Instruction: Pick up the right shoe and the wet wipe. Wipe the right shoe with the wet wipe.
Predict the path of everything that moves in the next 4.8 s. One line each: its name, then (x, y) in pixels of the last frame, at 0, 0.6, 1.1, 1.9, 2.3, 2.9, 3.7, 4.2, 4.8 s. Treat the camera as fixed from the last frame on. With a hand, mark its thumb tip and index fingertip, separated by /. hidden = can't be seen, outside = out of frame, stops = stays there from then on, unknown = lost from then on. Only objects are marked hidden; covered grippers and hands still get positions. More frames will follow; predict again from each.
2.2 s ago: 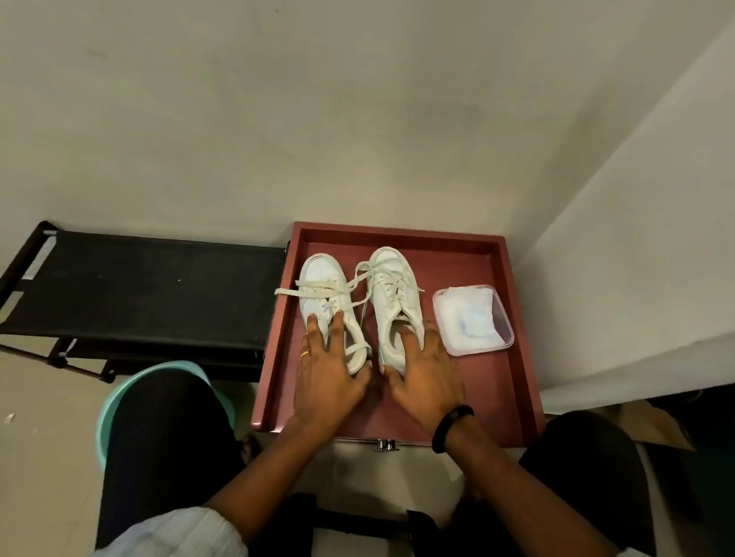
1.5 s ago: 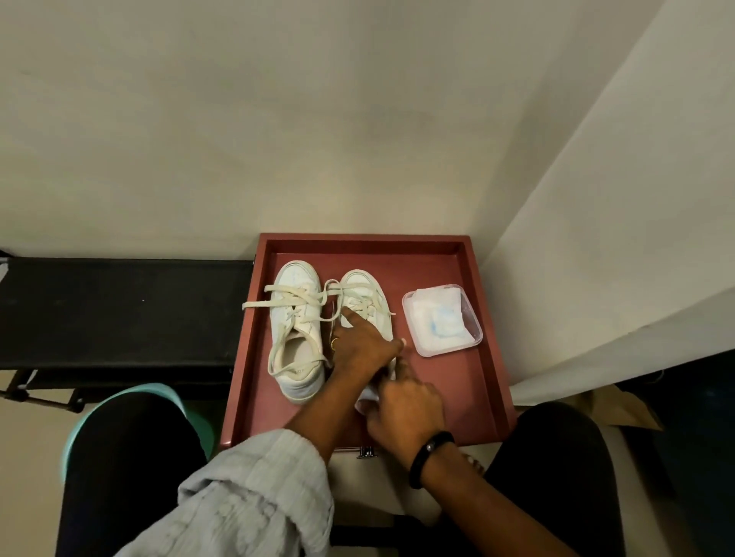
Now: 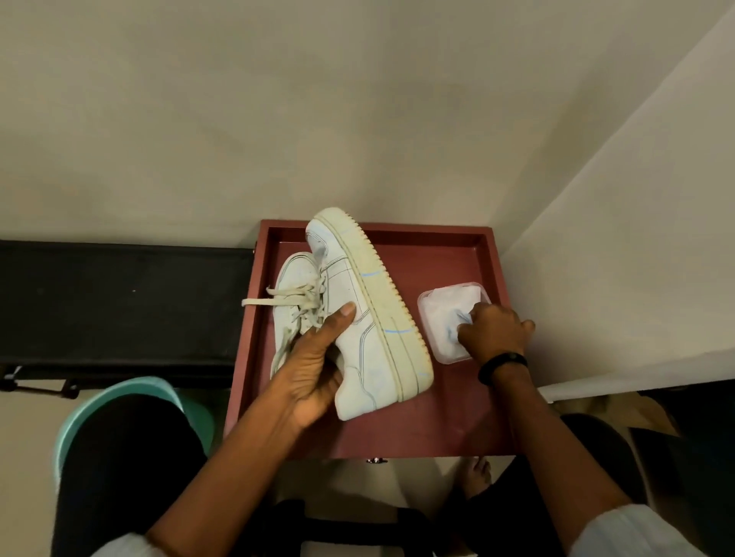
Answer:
white sneaker: (367, 316) (365, 318) (361, 346) (376, 350) (342, 341) (343, 360) (358, 375) (362, 378) (359, 371)
blue-stained wet wipe: (455, 318) (488, 308) (435, 317) (434, 328) (482, 350) (449, 458) (443, 487) (440, 476) (424, 473)
left hand: (363, 313)/(363, 303) (351, 312)/(352, 297) (324, 347)/(363, 313) (346, 364)/(380, 325) (323, 327)/(337, 309) (328, 344)/(340, 335) (340, 353)/(361, 343) (345, 359)/(363, 349) (349, 359)/(357, 349)
right hand: (469, 328)/(473, 324) (494, 303)/(486, 302) (447, 317)/(431, 307) (424, 343)/(408, 328) (487, 349)/(468, 342) (448, 436)/(451, 412) (430, 439)/(444, 431) (426, 436)/(436, 418) (405, 443)/(414, 420)

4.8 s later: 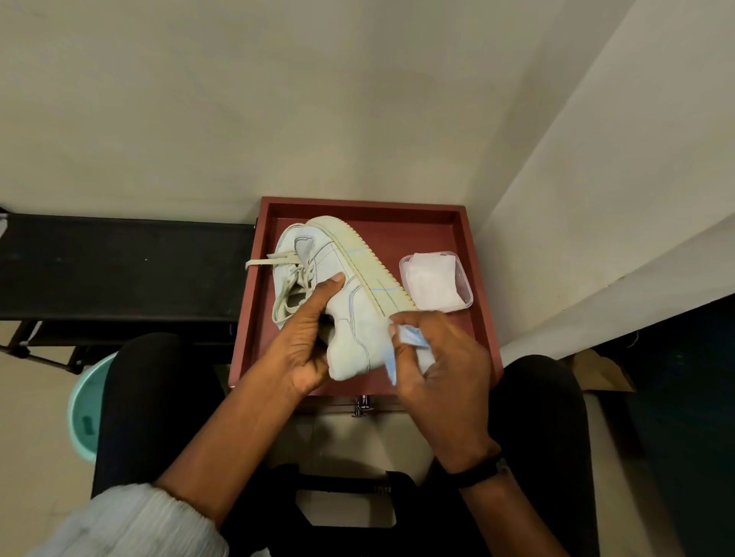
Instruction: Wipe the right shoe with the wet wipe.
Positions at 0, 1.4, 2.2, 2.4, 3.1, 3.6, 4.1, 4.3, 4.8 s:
blue-stained wet wipe: (409, 348) (394, 351) (390, 350) (390, 352) (430, 331) (415, 348) (395, 355) (431, 326) (404, 342)
left hand: (348, 281)/(354, 283) (349, 283)/(352, 280) (357, 288)/(355, 280) (360, 287)/(358, 280) (338, 271)/(350, 269) (339, 273)/(353, 270) (338, 271)/(355, 266) (334, 270)/(349, 267) (339, 269)/(356, 265)
right hand: (394, 332)/(401, 317) (391, 340)/(382, 324) (383, 351)/(384, 334) (382, 353)/(384, 334) (419, 326)/(421, 321) (406, 344)/(404, 332) (393, 349)/(385, 338) (421, 320)/(421, 311) (398, 341)/(392, 330)

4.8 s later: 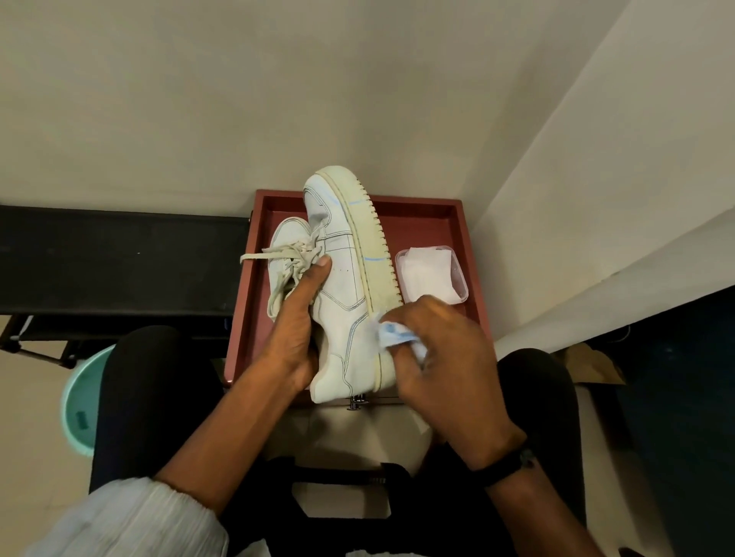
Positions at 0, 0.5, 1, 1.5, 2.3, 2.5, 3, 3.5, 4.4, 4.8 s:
white sneaker: (351, 283) (349, 282) (354, 283) (358, 288) (361, 294) (363, 294) (357, 295) stops
blue-stained wet wipe: (397, 336) (373, 345) (399, 323) (414, 297) (414, 293) (394, 317) (426, 316) (440, 353) (397, 350) (395, 343)
left hand: (332, 263)/(350, 259) (335, 262)/(352, 254) (336, 263)/(351, 255) (339, 266)/(352, 258) (347, 272)/(359, 265) (350, 273)/(361, 267) (343, 273)/(351, 266) stops
right hand: (392, 335)/(386, 325) (375, 345)/(366, 333) (393, 325)/(389, 312) (401, 297)/(408, 296) (403, 295)/(408, 294) (382, 316)/(388, 308) (418, 320)/(427, 288) (439, 367)/(415, 327) (381, 353)/(386, 347) (378, 348)/(381, 339)

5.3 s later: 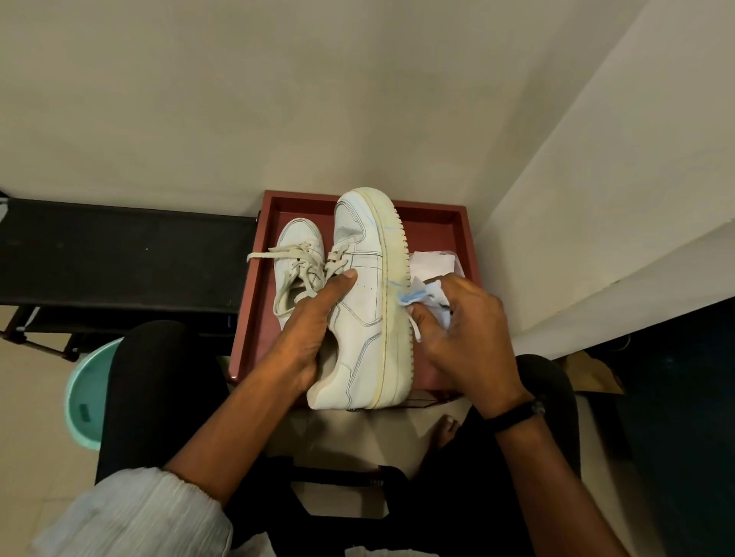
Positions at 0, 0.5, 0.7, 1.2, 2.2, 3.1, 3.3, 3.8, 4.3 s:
white sneaker: (367, 299) (366, 298) (368, 299) (368, 305) (358, 304) (375, 317) stops
blue-stained wet wipe: (425, 299) (400, 307) (424, 284) (408, 296) (377, 359) (413, 279) (382, 316) (362, 321) (418, 275)
left hand: (356, 275)/(364, 270) (356, 275)/(365, 270) (357, 276)/(366, 273) (363, 281)/(371, 279) (344, 266)/(366, 270) (369, 276)/(392, 288) (367, 274)/(390, 289) (370, 274)/(386, 298) (364, 276)/(387, 293)
right hand: (410, 302)/(419, 300) (388, 309)/(394, 306) (411, 284)/(424, 289) (393, 300)/(397, 291) (369, 363)/(366, 354) (410, 287)/(408, 278) (382, 322)/(380, 312) (365, 329)/(359, 312) (429, 277)/(411, 265)

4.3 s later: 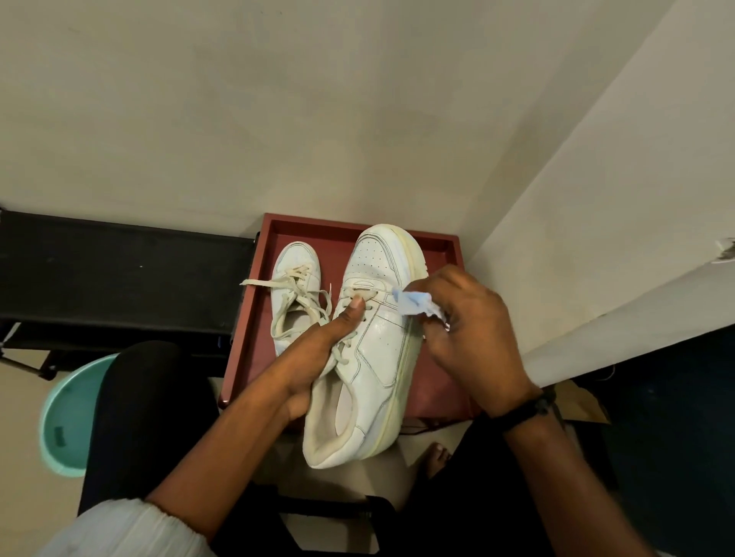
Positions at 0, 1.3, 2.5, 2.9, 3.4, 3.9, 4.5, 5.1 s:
white sneaker: (370, 345) (373, 352) (367, 355) (369, 355) (367, 359) (369, 365) (367, 373) (366, 374)
blue-stained wet wipe: (417, 304) (463, 291) (440, 321) (450, 306) (437, 335) (439, 327) (442, 337) (437, 355)
left hand: (365, 304)/(386, 320) (367, 312)/(384, 321) (372, 321)/(385, 329) (376, 324)/(383, 333) (388, 328)/(386, 334) (389, 334)/(384, 344) (392, 342)/(381, 351) (385, 341)/(380, 347)
right hand: (428, 307)/(411, 294) (447, 293)/(444, 282) (433, 328)/(435, 309) (442, 313)/(440, 302) (424, 344)/(431, 321) (433, 331)/(433, 309) (439, 344)/(432, 319) (436, 356)/(427, 336)

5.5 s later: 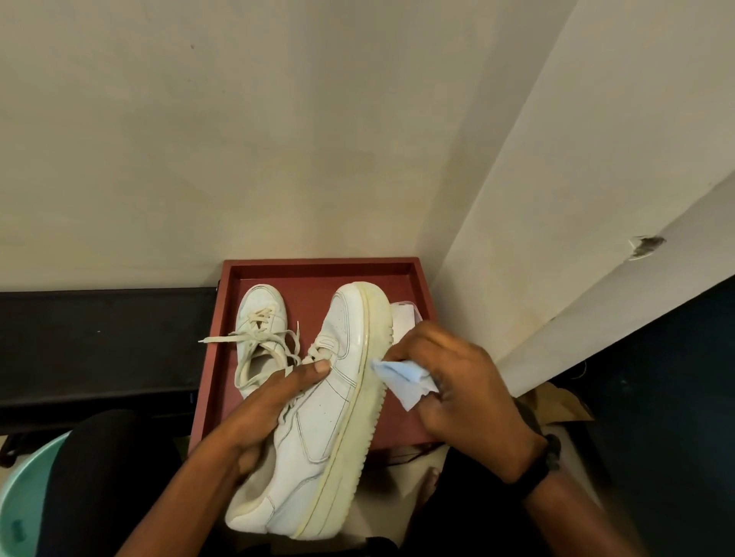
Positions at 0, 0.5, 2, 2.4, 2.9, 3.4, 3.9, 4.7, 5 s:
white sneaker: (324, 411) (339, 419) (339, 422) (331, 424) (329, 427) (330, 425) (334, 411) (337, 365) (333, 366)
blue-stained wet wipe: (404, 380) (421, 313) (404, 333) (385, 388) (365, 383) (349, 387) (368, 378) (396, 347) (379, 355)
left hand: (335, 370)/(344, 376) (347, 395)/(348, 385) (361, 410)/(361, 388) (359, 408)/(351, 390) (360, 406)/(351, 378) (361, 409)/(350, 376) (363, 404)/(341, 370) (353, 383)/(312, 325) (349, 380)/(312, 320)
right hand: (382, 377)/(387, 360) (422, 313)/(404, 302) (410, 338)/(390, 319) (388, 402)/(374, 371) (370, 394)/(356, 360) (360, 397)/(340, 365) (380, 392)/(358, 354) (404, 355)/(392, 321) (389, 362)/(373, 328)

